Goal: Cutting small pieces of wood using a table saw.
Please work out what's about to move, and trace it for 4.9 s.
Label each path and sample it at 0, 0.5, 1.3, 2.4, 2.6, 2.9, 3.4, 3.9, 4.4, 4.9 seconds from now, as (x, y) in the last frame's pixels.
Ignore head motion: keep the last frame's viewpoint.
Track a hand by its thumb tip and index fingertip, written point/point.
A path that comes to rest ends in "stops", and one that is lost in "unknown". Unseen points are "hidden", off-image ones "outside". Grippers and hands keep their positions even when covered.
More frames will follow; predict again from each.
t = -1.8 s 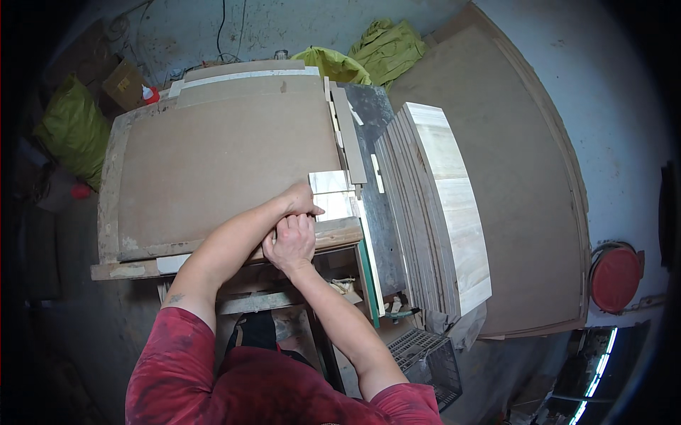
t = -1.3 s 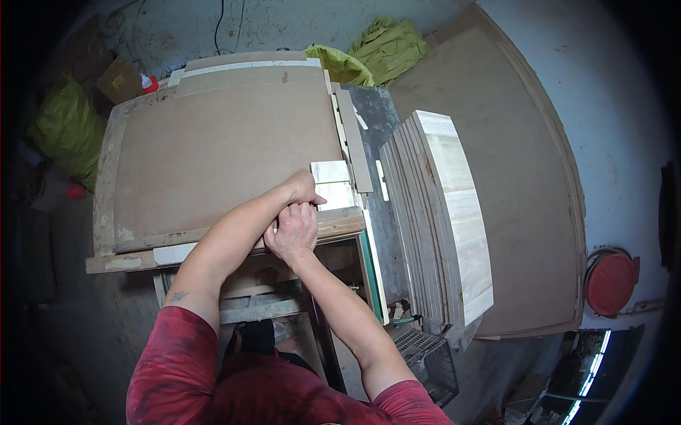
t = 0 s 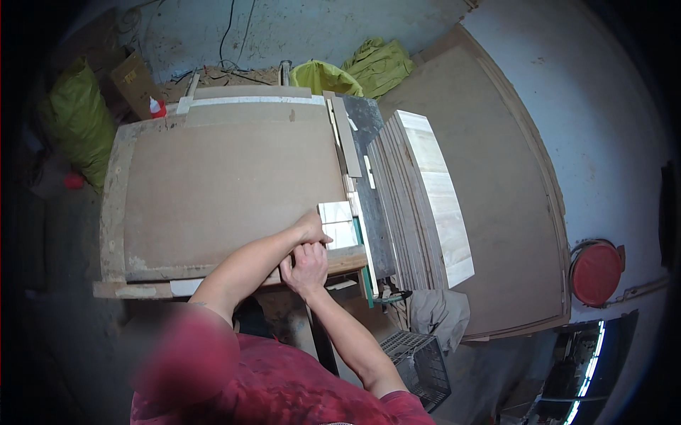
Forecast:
sliding saw table board: (226, 193) (239, 224) stops
pair of small pale wood blocks: (337, 224) (335, 260) (400, 278) (400, 278) (400, 278) (400, 278) (342, 260) (295, 264) stops
narrow pale wood strip: hidden hidden (391, 272) (405, 254) (406, 277) (369, 294) (358, 207) (356, 202) (353, 194) (357, 198)
thin wood scrap: hidden hidden (409, 276) (508, 364) (543, 324) hidden hidden hidden hidden hidden
left hand: (333, 241)/(324, 227) (316, 273)/(301, 265) (391, 281)/(390, 284) (399, 245)/(408, 260) (397, 264)/(398, 280) (370, 279)/(358, 286) (328, 296)/(334, 275) (295, 298)/(292, 277) stops
right hand: (284, 255)/(295, 250) (331, 287)/(334, 287) (390, 291)/(389, 283) (493, 365)/(508, 366) (456, 326)/(485, 314) (380, 304)/(382, 294) (357, 231)/(359, 226) (354, 224)/(357, 218) (352, 214)/(354, 210) (355, 219)/(359, 216)

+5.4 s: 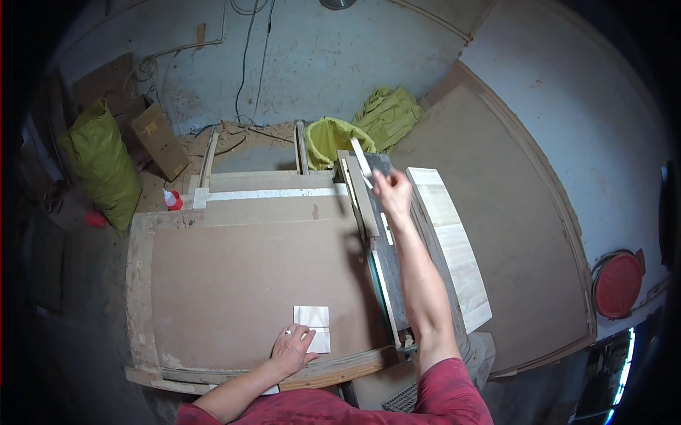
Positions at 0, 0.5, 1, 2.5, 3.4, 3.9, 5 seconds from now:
sliding saw table board: (255, 287) (255, 287) (255, 287) (286, 278) (279, 226) (271, 183) (278, 256)
pair of small pale wood blocks: (313, 327) (333, 305) (306, 312) (390, 307) (370, 251) (349, 201) (378, 286)
left hand: (316, 357)/(314, 333) (319, 329)/(313, 305) (298, 336)/(284, 315) (358, 310)/(347, 305) (353, 265)/(341, 266) (340, 216)/(327, 214) (366, 298)/(355, 301)
right hand: (374, 172)/(379, 174) (358, 330)/(361, 330) (345, 270)/(352, 255) (349, 333)/(355, 338) (331, 276)/(337, 280) (317, 220)/(321, 221) (339, 317)/(345, 320)

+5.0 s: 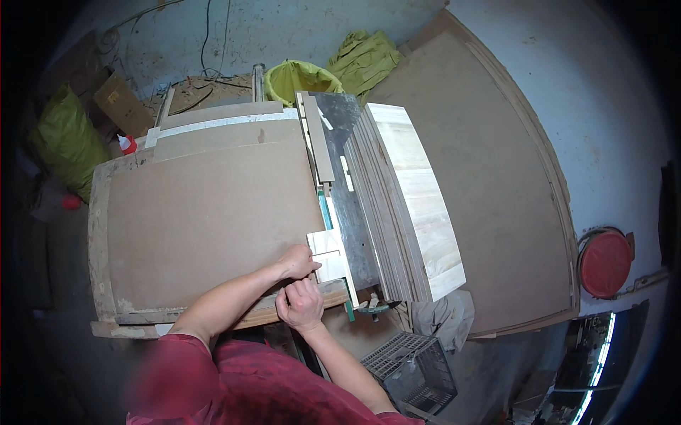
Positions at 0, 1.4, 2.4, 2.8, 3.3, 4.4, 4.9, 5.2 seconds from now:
sliding saw table board: (213, 218) (210, 187) (198, 156) (201, 150) (210, 202) (209, 141) (210, 164) (215, 203)
pair of small pale wood blocks: (327, 255) (319, 219) (312, 180) (308, 170) (322, 235) (311, 162) (318, 192) (327, 233)
left hand: (321, 267)/(308, 270) (315, 229)/(304, 232) (308, 195)/(300, 198) (306, 183)/(298, 185) (322, 246)/(312, 252) (313, 172)/(307, 177) (319, 202)/(314, 208) (328, 244)/(323, 251)
right hand: (282, 291)/(289, 295) (274, 250)/(279, 250) (260, 205)/(265, 203) (258, 192)/(264, 190) (277, 270)/(282, 270) (259, 182)/(266, 178) (265, 217)/(271, 216) (276, 269)/(283, 268)

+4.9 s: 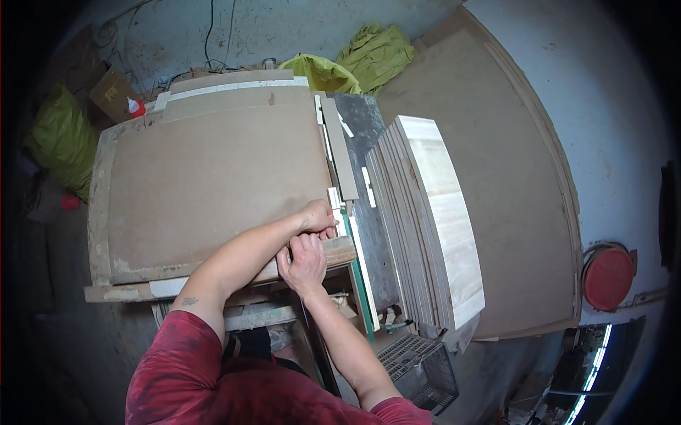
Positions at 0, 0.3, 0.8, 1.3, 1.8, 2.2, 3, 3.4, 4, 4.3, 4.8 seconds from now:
sliding saw table board: (215, 178) (224, 225) (229, 244) (222, 263) stops
pair of small pale wood blocks: (336, 210) (347, 256) (358, 271) (378, 252) (368, 252) (365, 246) (366, 230) (337, 239) (349, 228) (347, 218) (347, 216)
left hand: (338, 222)/(332, 228) (348, 268)/(342, 275) (356, 281)/(350, 290) (371, 266)/(371, 272) (358, 256)/(354, 262) (357, 255)/(354, 260) (360, 245)/(368, 247) (333, 258)/(339, 253) (353, 241)/(355, 236) (349, 228)/(353, 225) (348, 227)/(349, 221)
right hand: (283, 246)/(290, 246) (298, 302)/(306, 302) (301, 321)/(309, 321) (324, 308)/(330, 307) (364, 281)/(369, 277) (358, 274)/(365, 269) (355, 259)/(364, 249) (336, 263)/(335, 258) (347, 249)/(352, 244) (343, 237)/(347, 228) (343, 228)/(349, 220)

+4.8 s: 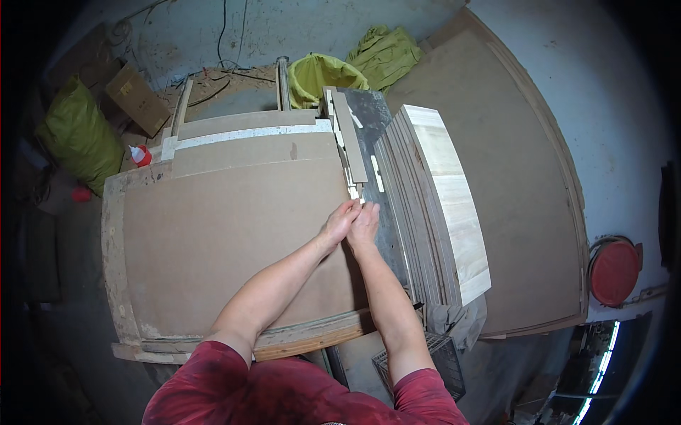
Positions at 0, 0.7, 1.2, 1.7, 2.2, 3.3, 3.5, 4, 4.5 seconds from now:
pair of small pale wood blocks: (356, 195) (367, 239) (413, 302) (424, 303) (411, 260) (369, 334) (369, 284) (366, 230) (363, 214)
left hand: (358, 205)/(358, 201) (357, 251)/(351, 240) (390, 298)/(392, 294) (403, 288)/(397, 298) (385, 241)/(380, 252) (345, 317)/(350, 306) (334, 279)/(332, 252) (279, 319)/(272, 308) (276, 317)/(269, 310)
right hand: (353, 208)/(358, 201) (368, 262)/(376, 252) (418, 281)/(418, 270) (434, 292)/(435, 279) (419, 300)/(420, 290) (370, 336)/(372, 329) (369, 300)/(373, 290) (364, 255)/(366, 251) (359, 238)/(362, 224)

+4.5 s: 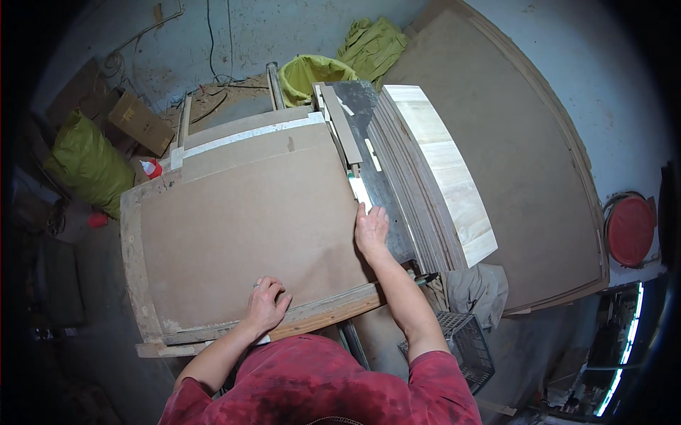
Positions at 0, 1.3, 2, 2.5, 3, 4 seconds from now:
pair of small pale wood blocks: (361, 193) (362, 183) (298, 32) hidden hidden hidden
short wood offcut: hidden hidden (321, 208) (321, 208) (333, 260) hidden
left hand: (289, 298)/(282, 291) (292, 299)/(284, 294) (288, 301)/(281, 295) (321, 225)/(311, 218) (329, 264)/(324, 257) (381, 277)/(381, 268)
right hand: (362, 218)/(364, 204) (368, 206)/(370, 202) (300, 95)/(309, 96) (348, 309)/(351, 306) (392, 310)/(395, 306) (456, 261)/(487, 226)

